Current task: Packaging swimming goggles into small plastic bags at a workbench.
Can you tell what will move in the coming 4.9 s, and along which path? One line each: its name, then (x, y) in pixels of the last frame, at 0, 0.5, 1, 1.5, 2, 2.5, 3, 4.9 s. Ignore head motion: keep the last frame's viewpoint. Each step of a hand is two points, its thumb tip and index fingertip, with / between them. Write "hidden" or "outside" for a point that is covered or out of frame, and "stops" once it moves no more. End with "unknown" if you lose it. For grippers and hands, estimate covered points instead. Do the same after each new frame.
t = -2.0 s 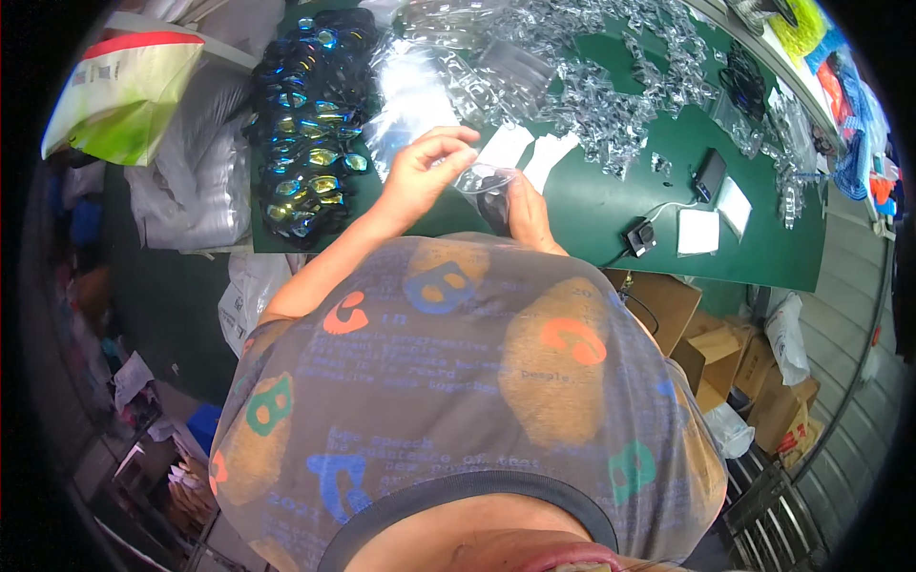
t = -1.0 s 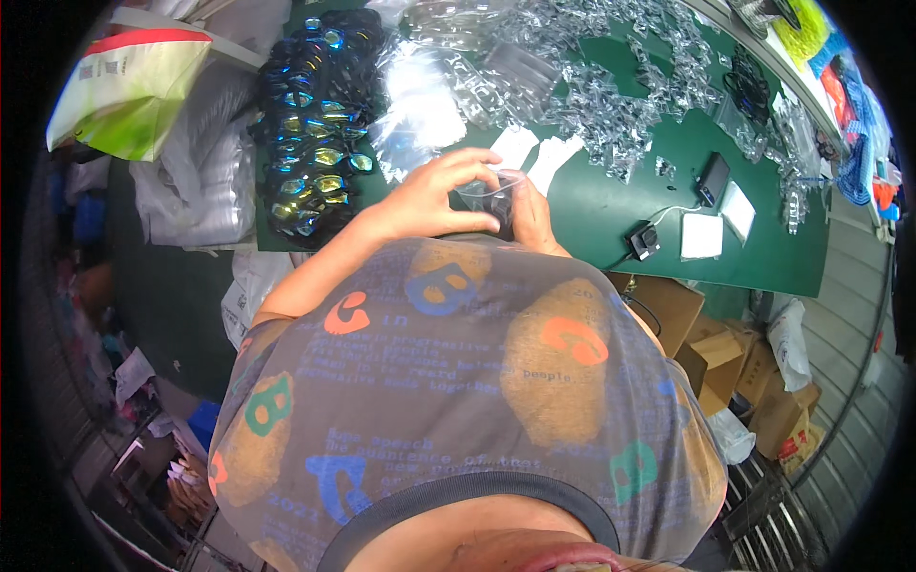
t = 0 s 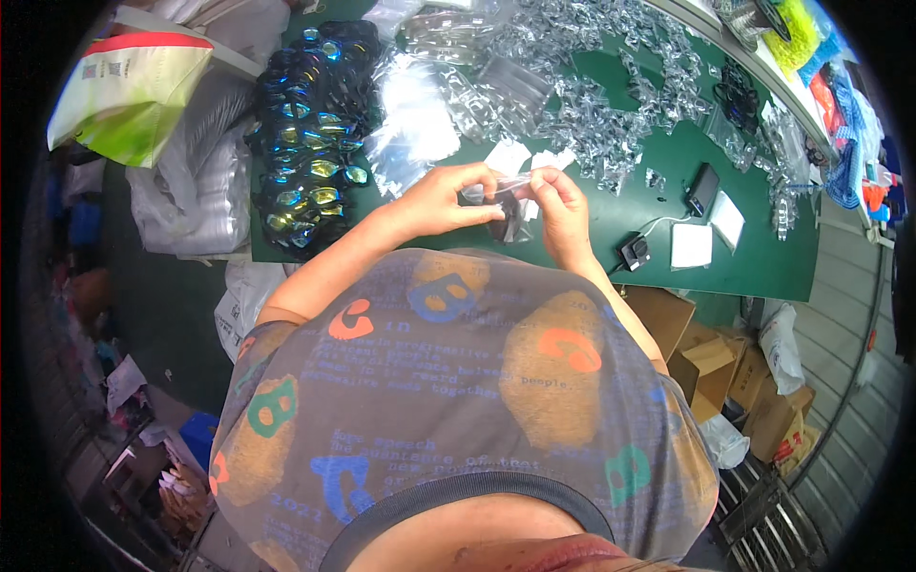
clear zip bag containing black goggles: (507, 206) (481, 212) (481, 211) (481, 212) (482, 213) (481, 215) (479, 215) hidden
left hand: (494, 210)/(489, 190) (486, 199)/(471, 130) (483, 197)/(466, 127) (485, 198)/(468, 129) (487, 198)/(470, 129) (490, 199)/(474, 130) (491, 198)/(475, 130) (528, 217)/(529, 207)
right hand: (531, 183)/(523, 185) (518, 184)/(515, 181) (518, 188)/(515, 185) (513, 185)/(513, 181) (502, 183)/(502, 182) (496, 182)/(494, 179) (489, 179)/(488, 173) (673, 323)/(676, 322)

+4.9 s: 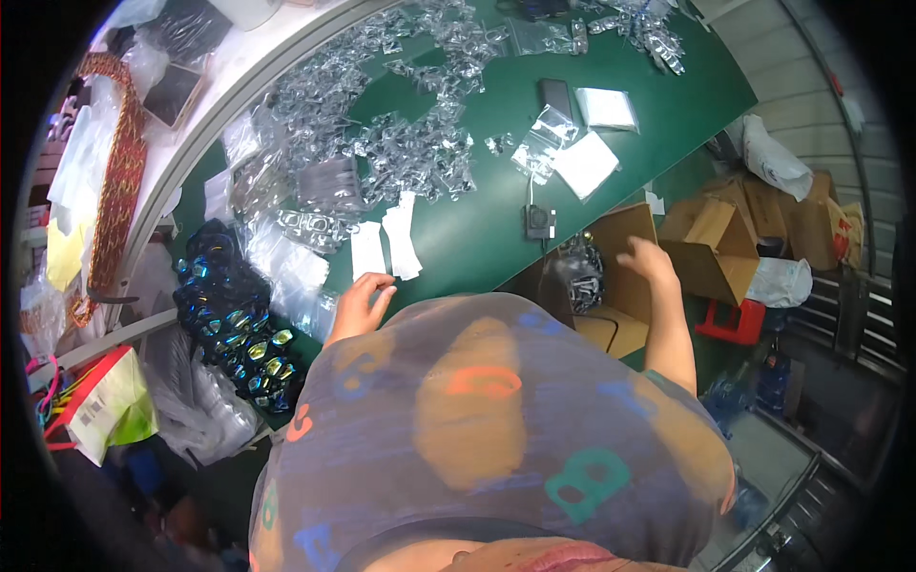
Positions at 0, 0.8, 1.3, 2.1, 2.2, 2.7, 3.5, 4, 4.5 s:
empty clear plastic bag: (544, 143) (475, 166) (305, 321) hidden hidden hidden hidden hidden hidden
black swimming goggles with mirrored lenses: hidden hidden hidden (172, 289) (167, 289) (245, 279) (352, 312) (323, 337) (326, 343)
left hand: (390, 293)/(387, 283) (399, 292)/(362, 264) (296, 377)/(285, 376) (278, 365)/(277, 360) (276, 364)/(275, 358) (226, 348)/(207, 339) (337, 314)/(354, 309) (318, 340)/(325, 328) (321, 344)/(326, 333)
right hand: (617, 253)/(623, 247) (486, 177)/(480, 173) (289, 299)/(285, 299) (191, 301)/(188, 294) (183, 293)/(177, 286) (236, 304)/(202, 289) (353, 266)/(352, 265) (308, 218)/(315, 210) (315, 221)/(321, 215)

